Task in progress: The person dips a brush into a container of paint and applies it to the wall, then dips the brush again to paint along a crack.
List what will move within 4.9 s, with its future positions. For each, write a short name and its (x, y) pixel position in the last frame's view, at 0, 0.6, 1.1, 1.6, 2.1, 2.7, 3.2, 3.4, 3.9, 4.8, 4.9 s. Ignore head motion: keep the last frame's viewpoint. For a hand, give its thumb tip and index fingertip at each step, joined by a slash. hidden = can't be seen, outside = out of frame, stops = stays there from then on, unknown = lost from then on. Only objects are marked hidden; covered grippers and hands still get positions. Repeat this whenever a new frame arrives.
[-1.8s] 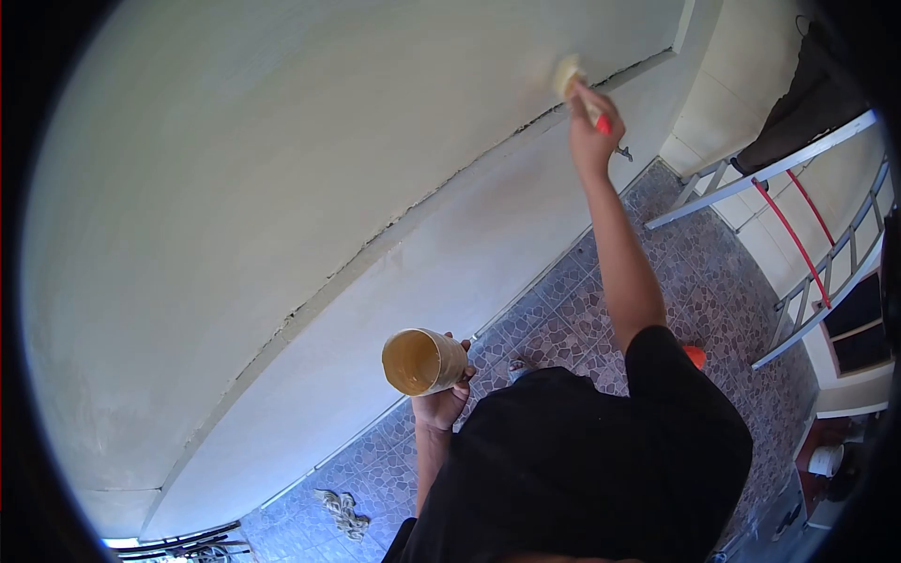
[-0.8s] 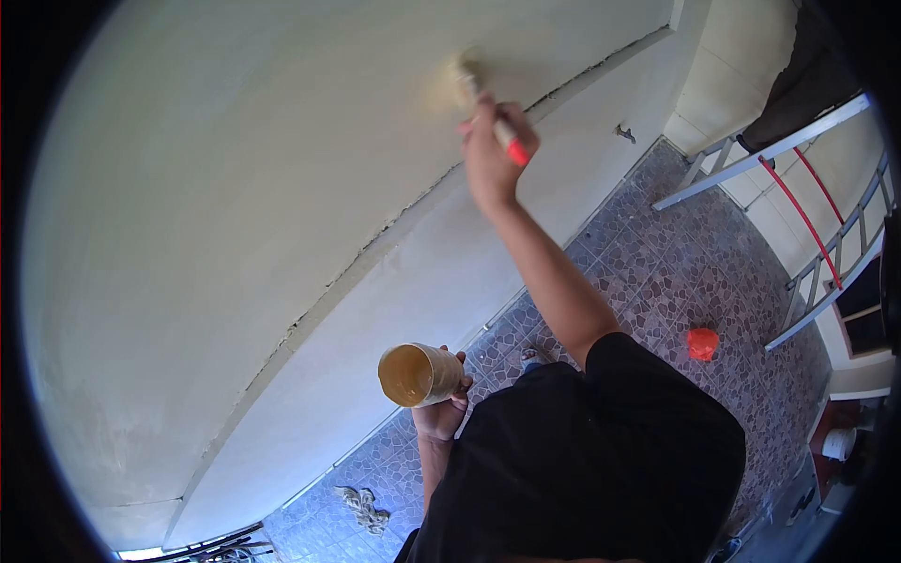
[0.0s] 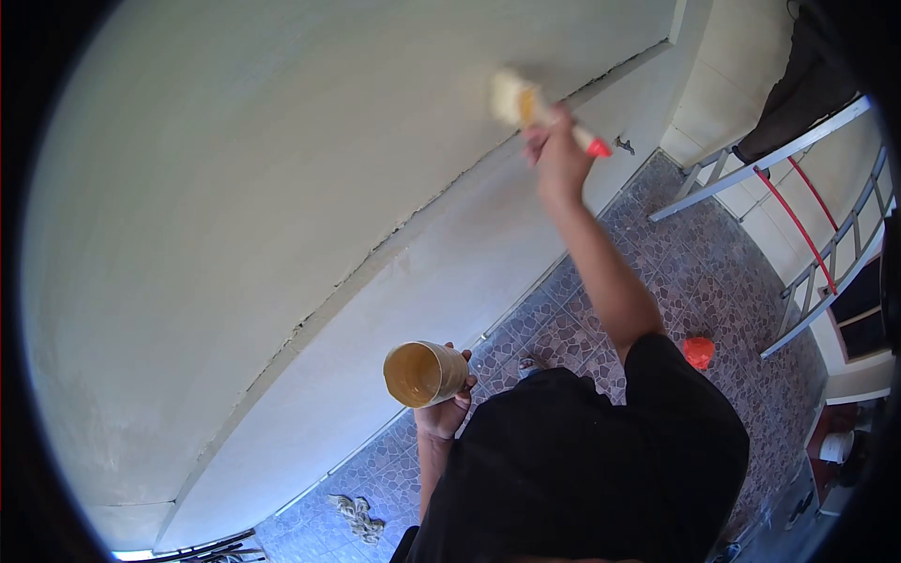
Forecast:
wooden paintbrush with red tip: (542, 113) (575, 70) (455, 171) (436, 191) (499, 155) (471, 210) (405, 256) (404, 274) (456, 307) (446, 372) (443, 382)
cream plastic paint cup: (424, 374) (423, 375) (426, 373) (403, 390) (393, 408) (390, 423) (388, 430) (398, 415) (419, 377) (444, 379) (446, 390)
left hand: (419, 367)/(446, 346) (417, 367)/(446, 346) (418, 365)/(447, 344) (397, 383)/(423, 359) (387, 403)/(407, 376) (381, 419)/(399, 392) (376, 428)/(393, 399) (378, 418)/(399, 394) (373, 381)/(406, 358) (399, 402)/(417, 373) (403, 412)/(420, 382)
right hand: (558, 106)/(540, 117) (584, 67)/(567, 72) (471, 143)/(461, 153) (432, 191)/(420, 198) (504, 151)/(488, 158) (463, 204)/(466, 206) (401, 248)/(403, 255) (400, 264)/(404, 270) (476, 272)/(463, 291) (436, 378)/(439, 363) (435, 390)/(440, 377)

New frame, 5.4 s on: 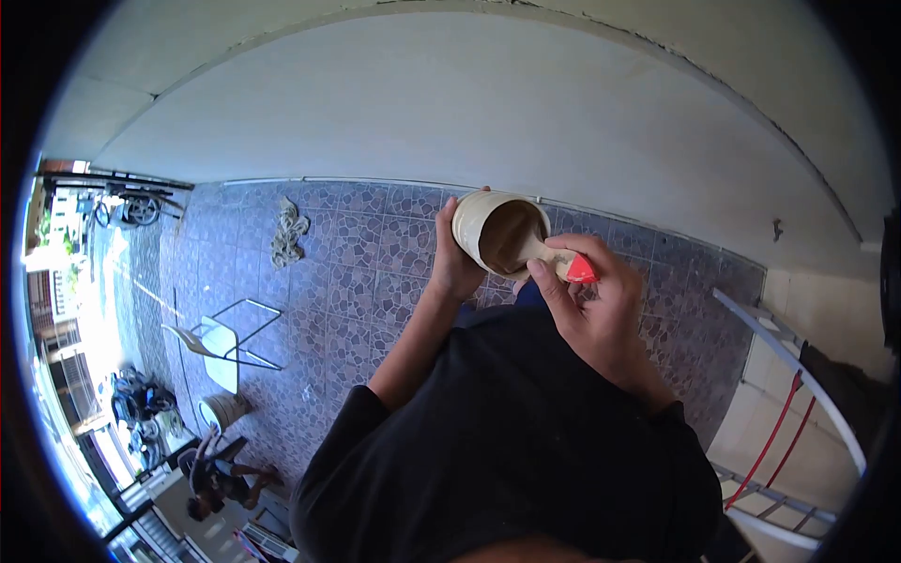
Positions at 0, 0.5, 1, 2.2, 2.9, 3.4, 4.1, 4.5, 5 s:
wooden paintbrush with red tip: (539, 253) (437, 360) (454, 383) (487, 368) (485, 366) (505, 379) (551, 373) (563, 375) (593, 357)
cream plastic paint cup: (498, 234) (452, 294) (456, 321) (478, 314) (473, 316) (489, 320) (511, 321) (520, 319) (537, 314)
left hand: (449, 200)/(495, 190) (403, 254)/(455, 244) (411, 275)/(463, 267) (439, 271)/(484, 268) (434, 274)/(480, 272) (446, 283)/(490, 288) (477, 290)/(511, 303) (485, 286)/(519, 298) (503, 275)/(536, 292)
right hand: (536, 270)/(554, 244) (433, 373)/(449, 353) (443, 391)/(467, 381) (477, 373)/(494, 361) (465, 374)/(491, 351) (510, 384)/(534, 383) (582, 380)/(593, 366) (578, 386)/(586, 374) (608, 357)/(624, 346)

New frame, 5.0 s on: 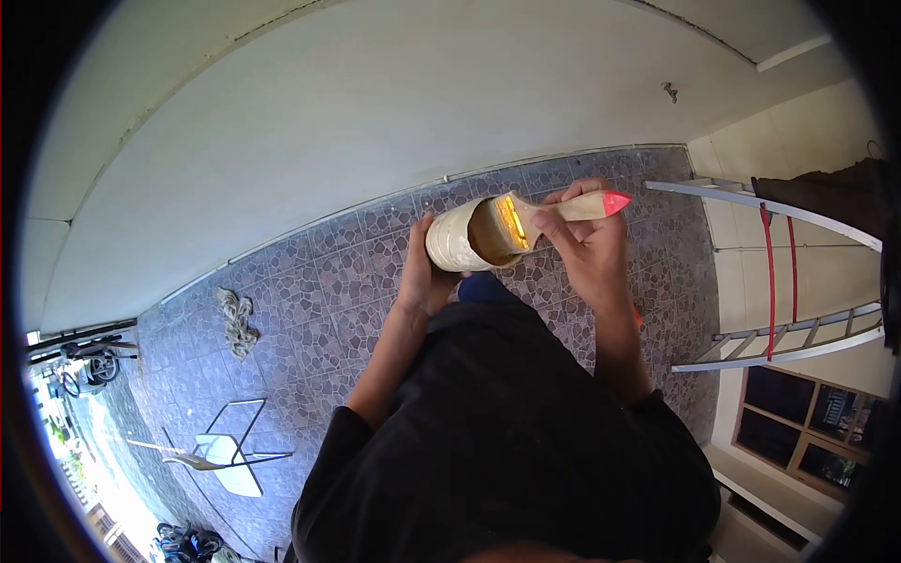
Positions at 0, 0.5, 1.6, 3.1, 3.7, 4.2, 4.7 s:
wooden paintbrush with red tip: (539, 217) (535, 204) (556, 149) (316, 181) (172, 346) (186, 388) (139, 379)
cream plastic paint cup: (476, 235) (476, 219) (474, 182) (342, 238) (241, 344) (192, 406) (143, 393)
left hand: (426, 214)/(465, 216) (425, 193)/(463, 198) (443, 162)/(479, 164) (293, 242)/(327, 219) (215, 360)/(227, 327) (179, 416)/(181, 392) (138, 400)/(137, 377)
right hand: (552, 205)/(563, 193) (528, 204)/(530, 193) (561, 149)/(560, 139) (312, 192)/(308, 179) (172, 342)/(169, 327) (133, 331)/(140, 328) (111, 305)/(117, 314)

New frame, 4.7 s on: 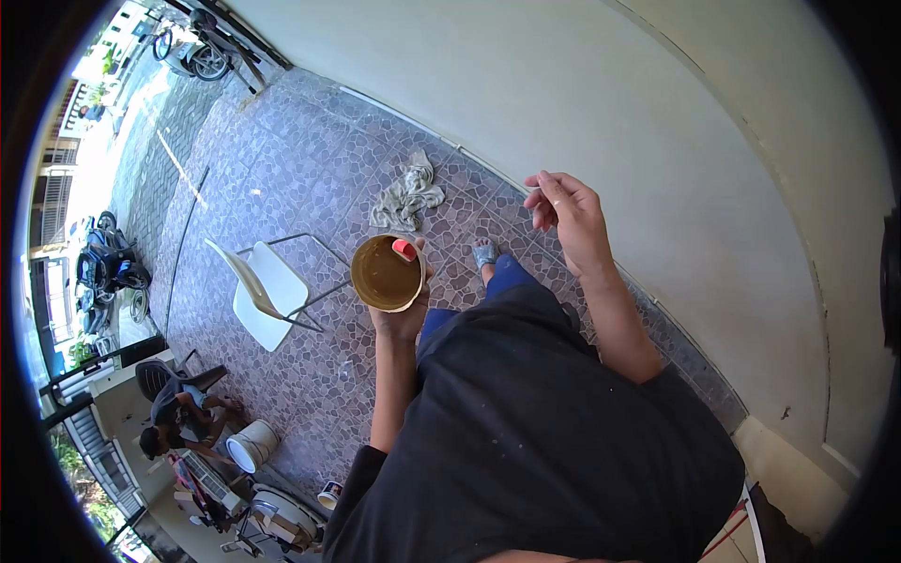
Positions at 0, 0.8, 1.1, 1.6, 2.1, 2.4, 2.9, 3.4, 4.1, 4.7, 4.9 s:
wooden paintbrush with red tip: (403, 251) (291, 167) (291, 160) (359, 160) (534, 191) (630, 256) (619, 284) (685, 290) (695, 317) (700, 329) (700, 326)
cream plastic paint cup: (389, 273) (270, 185) (270, 178) (343, 176) (537, 210) (625, 269) (628, 316) (697, 318) (705, 347) (708, 357) (709, 355)
left hand: (366, 270)/(395, 240) (252, 191)/(288, 171) (262, 184)/(295, 167) (339, 183)/(371, 173) (516, 202)/(547, 204) (602, 252)/(630, 261) (602, 302)/(626, 301) (678, 310)/(687, 302) (687, 340)/(696, 334) (691, 347)/(700, 342) (692, 346)/(699, 338)
right hand: (545, 175)/(526, 185) (284, 217)/(282, 165) (271, 221)/(278, 157) (342, 218)/(370, 158) (556, 254)/(581, 192) (624, 315)/(660, 266) (640, 363)/(668, 316) (708, 357)/(728, 313) (712, 382)/(737, 344) (711, 390)/(739, 357) (712, 389)/(742, 357)

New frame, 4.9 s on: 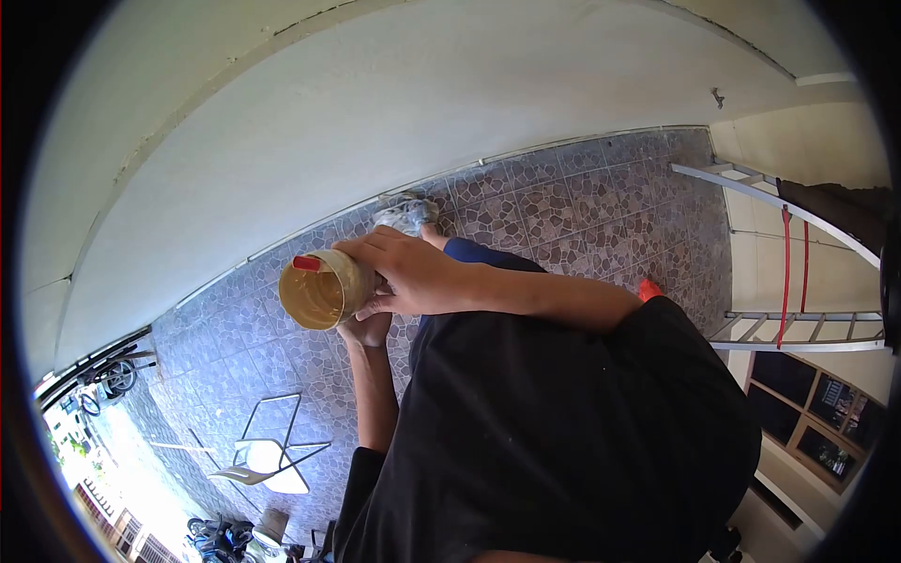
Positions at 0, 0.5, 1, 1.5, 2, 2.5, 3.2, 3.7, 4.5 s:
wooden paintbrush with red tip: (310, 265) (282, 326) (311, 273) (305, 277) (317, 282) (359, 264) (444, 272) (562, 219) (587, 203)
cream plastic paint cup: (324, 289) (305, 343) (326, 296) (327, 301) (336, 304) (359, 296) (423, 237) (495, 202) (519, 188)
left hand: (323, 290)/(345, 258) (312, 342)/(323, 306) (324, 297)/(345, 263) (327, 300)/(350, 269) (333, 298)/(356, 266) (333, 298)/(359, 260) (352, 200)/(408, 171) (438, 150)/(493, 136) (478, 134)/(522, 133)
right hand: (364, 314)/(335, 248) (350, 356)/(304, 307) (368, 317)/(336, 254) (373, 322)/(339, 262) (384, 324)/(351, 261) (385, 343)/(347, 250) (472, 283)/(455, 277) (578, 222)/(575, 206) (601, 209)/(601, 201)

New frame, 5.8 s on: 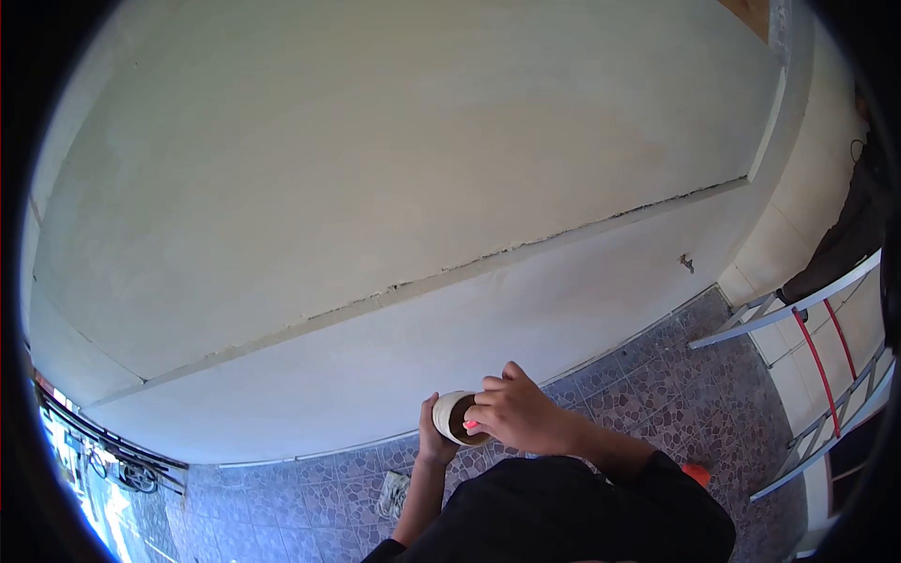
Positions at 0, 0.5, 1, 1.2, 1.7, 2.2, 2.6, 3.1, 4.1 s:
wooden paintbrush with red tip: (470, 422) (469, 432) (474, 406) (486, 395) (509, 380) (510, 372) (538, 345) (542, 329) (508, 316)
cream plastic paint cup: (459, 418) (462, 427) (470, 421) (475, 416) (487, 412) (496, 398) (503, 379) (507, 373) (485, 358)
left hand: (433, 396)/(465, 392) (427, 402)/(459, 397) (434, 407)/(467, 398) (442, 406)/(474, 402) (453, 405)/(485, 397) (463, 391)/(493, 388) (472, 379)/(500, 370) (471, 376)/(496, 367) (454, 352)/(483, 348)
right hand: (477, 433)/(482, 426) (478, 431)/(480, 427) (486, 406)/(491, 398) (498, 390)/(505, 376) (534, 355)/(530, 352) (527, 357)/(523, 350) (532, 348)/(546, 323) (541, 333)/(543, 319) (515, 313)/(519, 302)

